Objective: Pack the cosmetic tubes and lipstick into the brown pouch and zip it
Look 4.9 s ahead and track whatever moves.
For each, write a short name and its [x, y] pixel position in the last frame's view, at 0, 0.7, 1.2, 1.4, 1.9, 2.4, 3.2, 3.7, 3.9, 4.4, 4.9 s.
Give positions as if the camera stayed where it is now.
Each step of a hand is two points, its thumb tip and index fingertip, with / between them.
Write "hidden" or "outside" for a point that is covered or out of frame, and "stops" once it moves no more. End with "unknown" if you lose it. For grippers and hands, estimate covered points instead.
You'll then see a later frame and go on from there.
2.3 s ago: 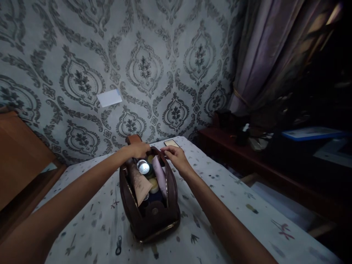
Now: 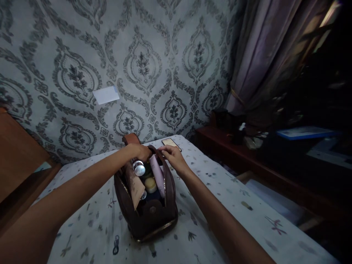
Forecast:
silver cosmetic tube with red band: [139, 169] [139, 169] [139, 169] [139, 169] [139, 169] [139, 169] [138, 167] [133, 162] [131, 159] [126, 154] [128, 151]
dark-capped cosmetic bottle: [147, 171] [147, 171] [147, 171] [147, 171] [147, 171] [147, 171] [147, 171] [143, 168] [142, 160] [137, 160] [136, 158]
left hand: [144, 161]/[145, 161] [145, 159]/[148, 159] [149, 161]/[149, 158] [150, 162]/[151, 158] [146, 158]/[147, 157] [145, 152]/[145, 155] [137, 175]/[145, 164] [133, 168]/[139, 160] [131, 164]/[137, 157] [126, 157]/[129, 152] [126, 156]/[129, 147]
right hand: [161, 152]/[157, 151] [161, 152]/[157, 152] [161, 152]/[156, 152] [161, 152]/[156, 151] [161, 152]/[156, 152] [161, 152]/[157, 151] [154, 150]/[150, 148] [149, 176]/[145, 168] [145, 168]/[142, 160] [144, 167]/[142, 162] [141, 167]/[139, 159]

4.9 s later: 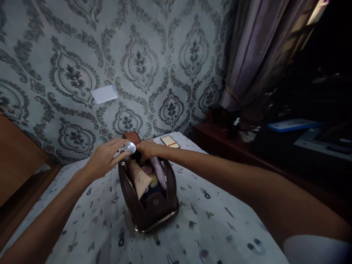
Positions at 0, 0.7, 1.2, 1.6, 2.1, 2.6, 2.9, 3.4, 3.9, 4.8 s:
silver cosmetic tube with red band: [129, 148] [131, 149] [129, 150] [121, 146] [125, 149] [133, 157] [135, 160] [147, 166] [149, 169] [146, 164]
dark-capped cosmetic bottle: [137, 155] [137, 156] [136, 154] [133, 149] [136, 154] hidden hidden hidden hidden hidden
left hand: [129, 152]/[130, 144] [132, 154]/[132, 147] [128, 154]/[129, 145] [122, 149]/[122, 142] [124, 153]/[127, 145] [133, 163]/[136, 152] [134, 164]/[138, 154] [149, 172]/[149, 161] [148, 168]/[152, 167] [133, 152]/[138, 151]
right hand: [142, 164]/[140, 156] [142, 165]/[138, 158] [141, 166]/[140, 156] [135, 157]/[136, 151] [143, 164]/[141, 155] [147, 163]/[140, 155] [148, 164]/[142, 155] [148, 161]/[141, 156] [150, 162]/[143, 157] [147, 152]/[141, 154]

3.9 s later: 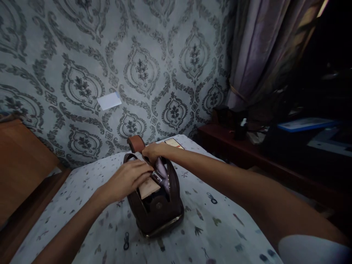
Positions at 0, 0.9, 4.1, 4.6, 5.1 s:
left hand: [150, 172]/[155, 171] [136, 156]/[141, 155] unknown
right hand: [153, 165]/[147, 161] [150, 156]/[145, 157] [150, 146]/[148, 145] [147, 143]/[146, 146] [140, 135]/[140, 135]

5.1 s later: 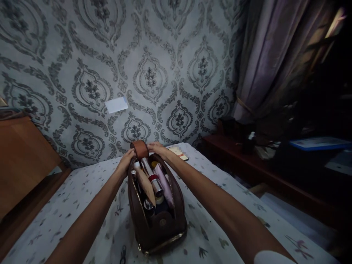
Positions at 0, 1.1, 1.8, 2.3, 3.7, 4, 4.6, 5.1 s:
brown leather pouch: [157, 205] [157, 205] [156, 206] [156, 207] [155, 210] [154, 210] [152, 211] [153, 206]
left hand: [137, 151]/[138, 149] [138, 152]/[135, 147] [138, 155]/[137, 152] [139, 157]/[137, 154] [133, 177]/[132, 187] [146, 198]/[147, 206] [150, 203]/[145, 191] [152, 214]/[144, 195]
right hand: [144, 141]/[143, 140] [145, 147]/[146, 142] [145, 150]/[146, 145] [145, 155]/[143, 151] [153, 173]/[144, 168] [153, 173]/[144, 168] [173, 205]/[179, 227] [168, 225]/[172, 235]

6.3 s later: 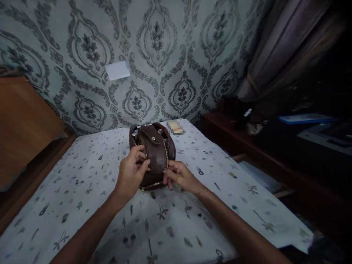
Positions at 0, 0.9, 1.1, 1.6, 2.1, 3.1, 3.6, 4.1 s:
left hand: [149, 159]/[146, 148] [131, 123]/[133, 121] [138, 128]/[148, 127] [143, 120]/[145, 119] [148, 124]/[145, 128] unknown
right hand: [160, 170]/[158, 172] [163, 160]/[167, 170] [163, 160]/[167, 170] [162, 160]/[167, 170] [163, 159]/[165, 170] [162, 161]/[165, 172] [163, 154]/[165, 164] [171, 131]/[174, 145]

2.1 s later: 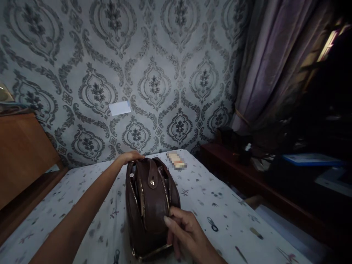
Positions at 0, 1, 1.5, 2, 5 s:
right hand: [163, 216]/[166, 230] [162, 220]/[167, 233] [163, 210]/[166, 221] [171, 177]/[175, 193] unknown

